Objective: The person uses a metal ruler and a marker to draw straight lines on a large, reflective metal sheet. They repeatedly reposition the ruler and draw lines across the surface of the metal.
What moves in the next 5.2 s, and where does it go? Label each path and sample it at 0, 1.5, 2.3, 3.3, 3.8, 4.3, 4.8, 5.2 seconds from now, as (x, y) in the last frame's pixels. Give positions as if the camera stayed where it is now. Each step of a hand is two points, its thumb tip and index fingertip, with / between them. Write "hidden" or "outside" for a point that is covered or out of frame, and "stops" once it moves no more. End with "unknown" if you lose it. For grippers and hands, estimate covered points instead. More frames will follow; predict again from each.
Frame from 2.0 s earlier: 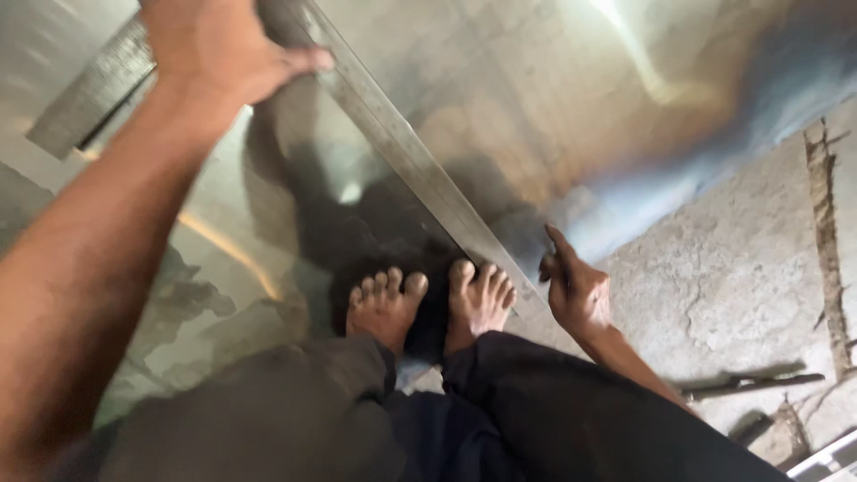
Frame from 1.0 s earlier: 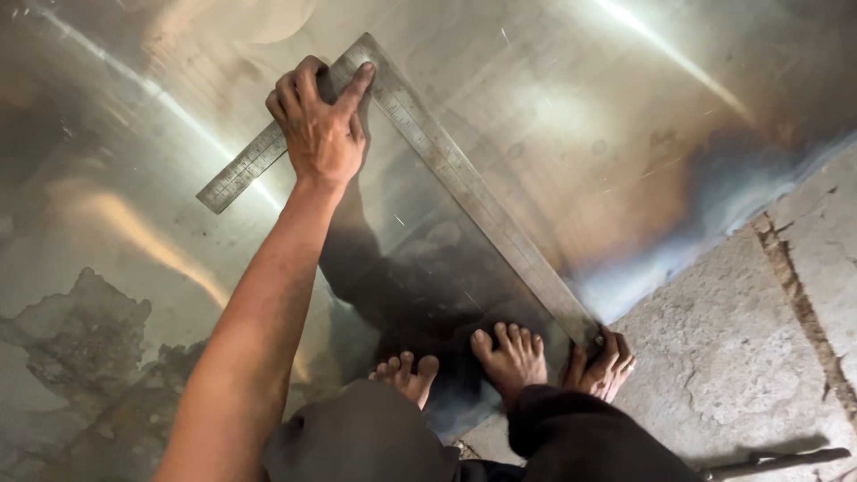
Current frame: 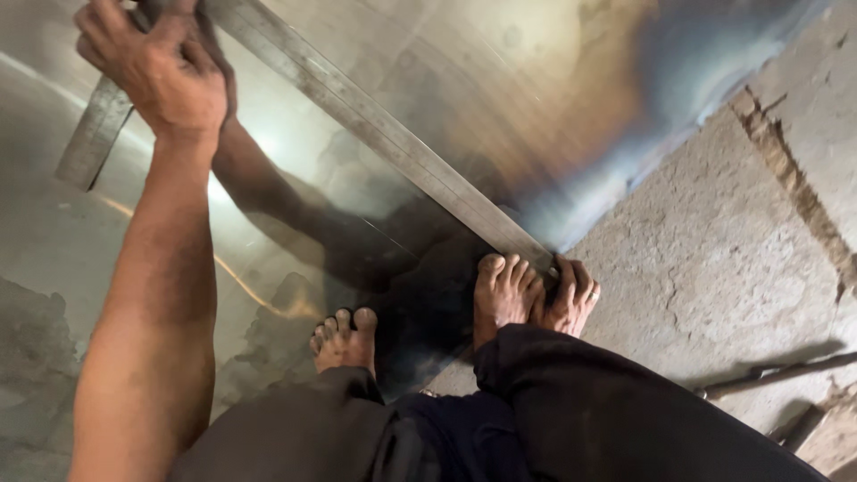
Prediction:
L-shaped steel square ruler: (364, 118) outside (132, 241) (122, 230) (128, 238) (154, 221) (293, 306) (285, 326)
left hand: (183, 50)/(196, 5) (269, 88)/(50, 12) (121, 319)/(81, 301) (125, 276)/(82, 259) (137, 273)/(98, 255) (156, 285)/(125, 271) (256, 364)/(226, 350) (264, 371)/(228, 363)
right hand: (547, 291)/(563, 269) (450, 115)/(461, 153) (194, 182)/(148, 126) (156, 269)/(155, 259) (166, 258)/(153, 249) (342, 349)/(349, 338) (509, 363)/(510, 342) (346, 277)/(332, 235)

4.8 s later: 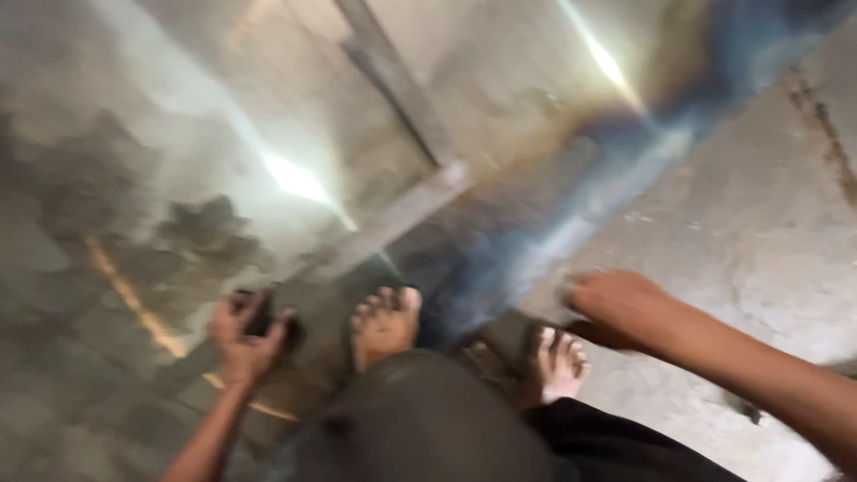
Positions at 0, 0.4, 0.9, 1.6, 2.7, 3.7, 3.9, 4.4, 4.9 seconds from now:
L-shaped steel square ruler: (341, 261) (342, 261) (358, 251) (358, 254) (364, 286) (278, 278) (286, 252) (291, 228) (290, 229)
small white-tipped marker: hidden hidden hidden (396, 293) hidden (505, 261) (518, 253) hidden hidden
left hand: (291, 314)/(265, 291) (303, 314)/(270, 298) (305, 322)/(274, 301) (326, 306)/(301, 298) (363, 389)/(331, 368) (142, 187)/(99, 181) (147, 165)/(104, 158) (147, 144)/(110, 135) (154, 153)/(154, 129)
right hand: (573, 326)/(574, 306) (414, 219)/(414, 168) (415, 219)/(413, 168) (394, 292)/(385, 280) (375, 311)/(383, 288) (501, 272)/(512, 243) (514, 263)/(520, 242) (449, 383)/(468, 363) (444, 396)/(464, 377)

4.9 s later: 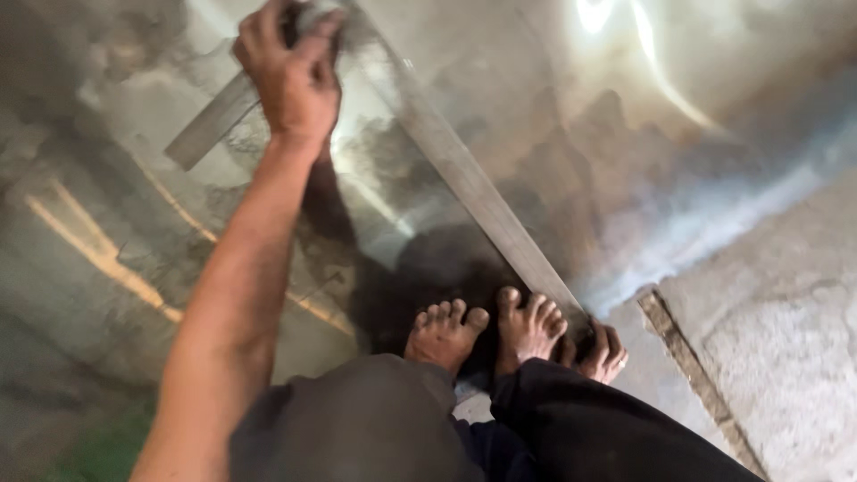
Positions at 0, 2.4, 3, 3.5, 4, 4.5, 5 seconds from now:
L-shaped steel square ruler: (449, 154) hidden (517, 150) (291, 208) (263, 177) (255, 169) (258, 170)
right hand: (568, 338)/(596, 323) (526, 229)/(494, 192) (567, 204)/(563, 216) (339, 195)/(312, 144) (329, 136)/(325, 74) (328, 130)/(312, 72) (276, 218)/(263, 207)

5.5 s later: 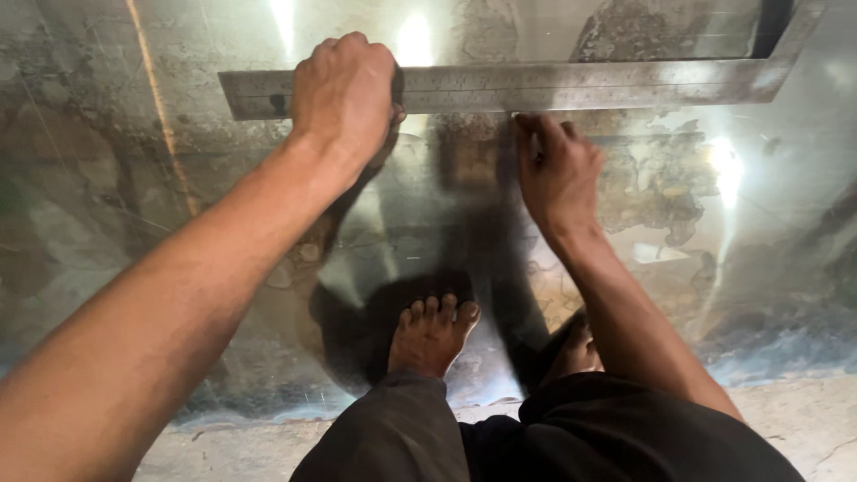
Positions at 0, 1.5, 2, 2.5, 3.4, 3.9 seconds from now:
L-shaped steel square ruler: (516, 88) (472, 274) (478, 275) (482, 287) (509, 292) (503, 300)
small white-tipped marker: (517, 118) hidden hidden hidden hidden (492, 315)
left hand: (381, 98)/(365, 87) (348, 291)/(342, 256) (349, 291)/(333, 255) (361, 313)/(351, 271) (390, 315)/(382, 282) (398, 316)/(389, 291)
right hand: (518, 118)/(521, 115) (536, 407)/(552, 382) (566, 304)/(610, 266) (571, 293)/(610, 265) (531, 345)/(528, 329) (491, 325)/(495, 319)

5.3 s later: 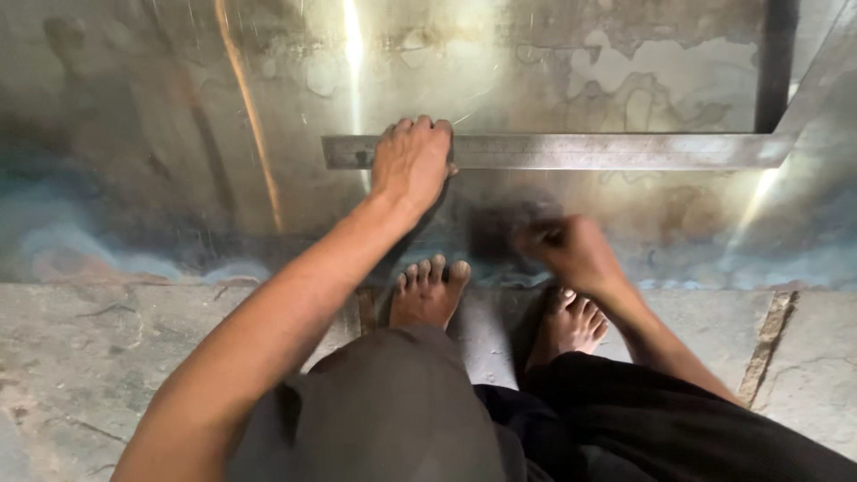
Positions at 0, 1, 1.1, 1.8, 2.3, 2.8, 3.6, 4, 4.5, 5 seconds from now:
L-shaped steel square ruler: (569, 151) (449, 92) (441, 38) (473, 57) (472, 68) (470, 68) (460, 77) (484, 57) (476, 89) (475, 68)
left hand: (451, 172)/(437, 148) outside outside outside outside outside outside outside outside outside
right hand: (528, 242)/(539, 231) (623, 258)/(661, 245) (623, 265)/(657, 253) (558, 303)/(564, 292) (450, 315)/(486, 316) (455, 323)/(490, 325) (439, 323)/(473, 321) (515, 224)/(526, 204) (501, 6)/outside (478, 299)/(504, 278)

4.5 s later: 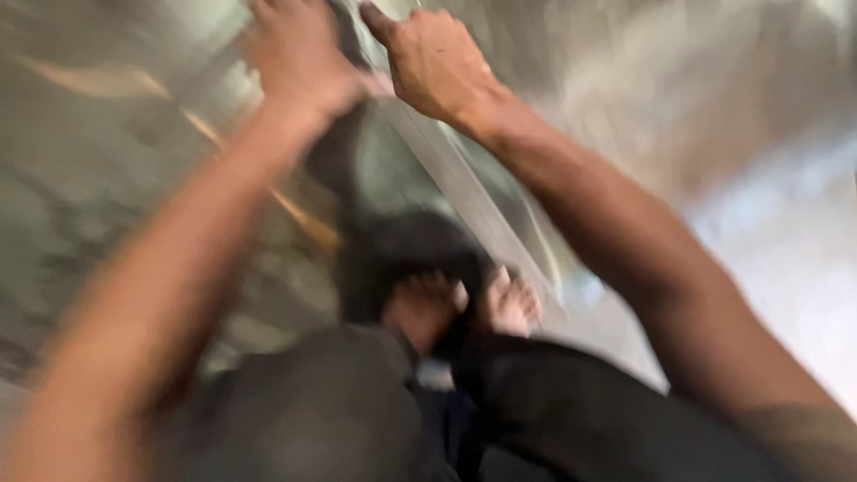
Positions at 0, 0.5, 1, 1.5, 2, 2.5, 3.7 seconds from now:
L-shaped steel square ruler: (442, 161) (430, 149) (460, 122) (455, 116) (446, 127) (450, 125) (455, 136)
left hand: (389, 89)/(318, 10) (277, 44)/(282, 20) outside outside (283, 7)/outside outside (339, 42)/outside
right hand: (416, 78)/(387, 25) (555, 306)/(568, 282) (559, 303)/(591, 290) (556, 305)/(589, 296) (549, 308)/(581, 293) (552, 312)/(579, 293) (586, 275)/(593, 241)

